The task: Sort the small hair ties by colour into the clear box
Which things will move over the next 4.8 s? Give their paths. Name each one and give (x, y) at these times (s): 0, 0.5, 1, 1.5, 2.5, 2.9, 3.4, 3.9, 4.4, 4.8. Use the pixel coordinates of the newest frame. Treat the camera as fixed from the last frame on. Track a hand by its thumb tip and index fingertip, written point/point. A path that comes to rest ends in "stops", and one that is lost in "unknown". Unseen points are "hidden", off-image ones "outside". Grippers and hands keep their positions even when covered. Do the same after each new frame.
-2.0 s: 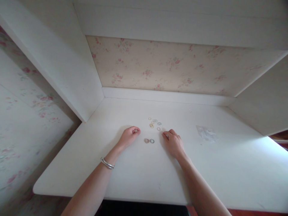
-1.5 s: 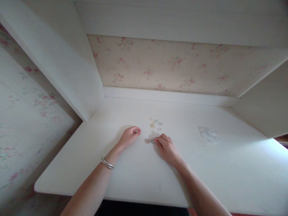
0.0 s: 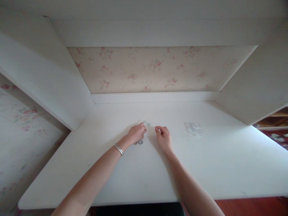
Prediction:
blue hair tie: (146, 130) (140, 142) (141, 143) (140, 142) hidden hidden hidden hidden hidden hidden
blue hair tie: (148, 124) (148, 124) (148, 124) (148, 125) (140, 142) stops
left hand: (146, 132)/(146, 134) (138, 140)/(140, 142) (140, 142)/(141, 145) (128, 135)/(129, 135) stops
right hand: (157, 128)/(155, 128) (156, 128)/(154, 129) (155, 129)/(153, 129) (149, 130)/(148, 126) (143, 145)/(140, 145) stops

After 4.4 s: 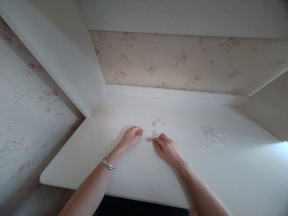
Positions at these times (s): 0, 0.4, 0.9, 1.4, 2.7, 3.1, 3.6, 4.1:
yellow hair tie: (154, 124) (154, 124) (154, 124) (154, 124) (154, 124) (161, 133) (159, 140) (160, 141)
left hand: (143, 132)/(144, 132) (143, 132)/(144, 132) (143, 132)/(144, 132) (143, 132)/(144, 132) (142, 132)/(144, 133) (142, 133)/(144, 133) (143, 131)/(144, 132) (154, 128)/(154, 128)
right hand: (156, 143)/(154, 143) (156, 143)/(154, 142) (156, 143)/(154, 141) (160, 133)/(158, 133) (155, 125)/(154, 126) (161, 133)/(159, 134) (162, 138)/(159, 140) (168, 134)/(165, 135)

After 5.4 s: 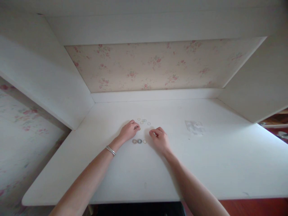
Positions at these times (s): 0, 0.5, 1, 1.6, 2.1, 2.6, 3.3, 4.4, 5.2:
yellow hair tie: (139, 128) (145, 138) (145, 142) (144, 141) (143, 141) (143, 141) (143, 141) hidden hidden
yellow hair tie: (137, 128) (137, 128) (137, 128) (137, 128) (137, 128) (137, 128) (137, 128) (143, 141) (143, 141)
left hand: (139, 128)/(140, 128) (145, 136)/(146, 138) (144, 139)/(146, 141) (128, 130)/(129, 130) stops
right hand: (151, 132)/(149, 133) (151, 132)/(149, 133) (152, 132)/(149, 133) (146, 143)/(143, 144) (145, 142)/(142, 142) (145, 142)/(143, 143) (145, 138)/(143, 139) (146, 140)/(144, 142) (150, 136)/(148, 137)

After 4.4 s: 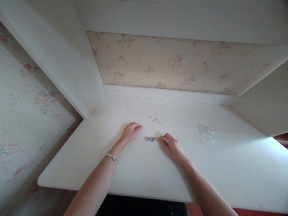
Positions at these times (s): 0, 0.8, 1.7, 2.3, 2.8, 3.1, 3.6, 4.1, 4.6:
yellow hair tie: (153, 121) (153, 121) (153, 130) (157, 139) stops
yellow hair tie: (150, 117) (150, 117) (150, 117) (150, 117) (150, 117) (150, 117) (150, 117) (150, 118) (154, 125)
left hand: (141, 126)/(143, 127) (143, 127)/(144, 128) (155, 129)/(155, 131) (157, 137)/(158, 140) (158, 138)/(158, 140) (152, 126)/(152, 127) (139, 132)/(139, 133) stops
right hand: (161, 139)/(158, 140) (166, 135)/(162, 136) (172, 128)/(169, 129) (171, 128)/(168, 130) (171, 129)/(168, 130) (170, 129)/(167, 130) (164, 126)/(162, 127) (151, 118)/(150, 119) (154, 125)/(152, 126)

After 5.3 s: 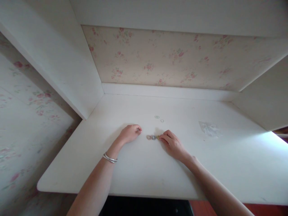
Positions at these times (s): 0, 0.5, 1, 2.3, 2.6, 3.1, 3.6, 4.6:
pale green hair tie: (162, 121) (162, 121) (162, 122) (163, 137) (163, 137) (163, 137) (163, 137) hidden
pale green hair tie: (156, 117) (156, 117) (156, 117) (156, 117) (156, 117) (155, 117) (164, 136) (165, 138)
left hand: (141, 131)/(141, 132) (141, 131)/(141, 132) (141, 131)/(141, 131) (143, 128)/(142, 128) (157, 121)/(156, 122) (157, 119)/(156, 120) (165, 133)/(165, 136) (146, 123)/(146, 124)
right hand: (162, 139)/(158, 139) (165, 136)/(161, 135) (164, 123)/(162, 122) (177, 131)/(174, 132) (180, 128)/(175, 129) (180, 128)/(176, 128) (179, 128)/(175, 129) (177, 130)/(174, 130)

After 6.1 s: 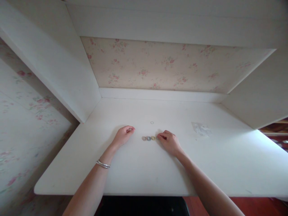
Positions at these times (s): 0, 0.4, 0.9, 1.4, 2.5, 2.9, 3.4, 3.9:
clear plastic box: (201, 130) (201, 130) (201, 130) (201, 130) (202, 129) (187, 123) (145, 123) (146, 123)
pale green hair tie: (152, 122) (154, 122) (158, 128) (157, 138) (157, 138) (157, 138) (157, 138) hidden
left hand: (134, 129)/(135, 130) (134, 129)/(135, 129) (134, 129)/(135, 129) (134, 129)/(135, 130) (134, 129)/(135, 129) (134, 129)/(135, 129) (144, 130)/(140, 119) (145, 129)/(143, 117)
right hand: (160, 135)/(157, 138) (155, 126)/(153, 123) (158, 128)/(157, 130) (160, 139)/(157, 140) (197, 127)/(205, 124) (183, 122)/(189, 119) (149, 122)/(151, 118) (145, 125)/(148, 120)

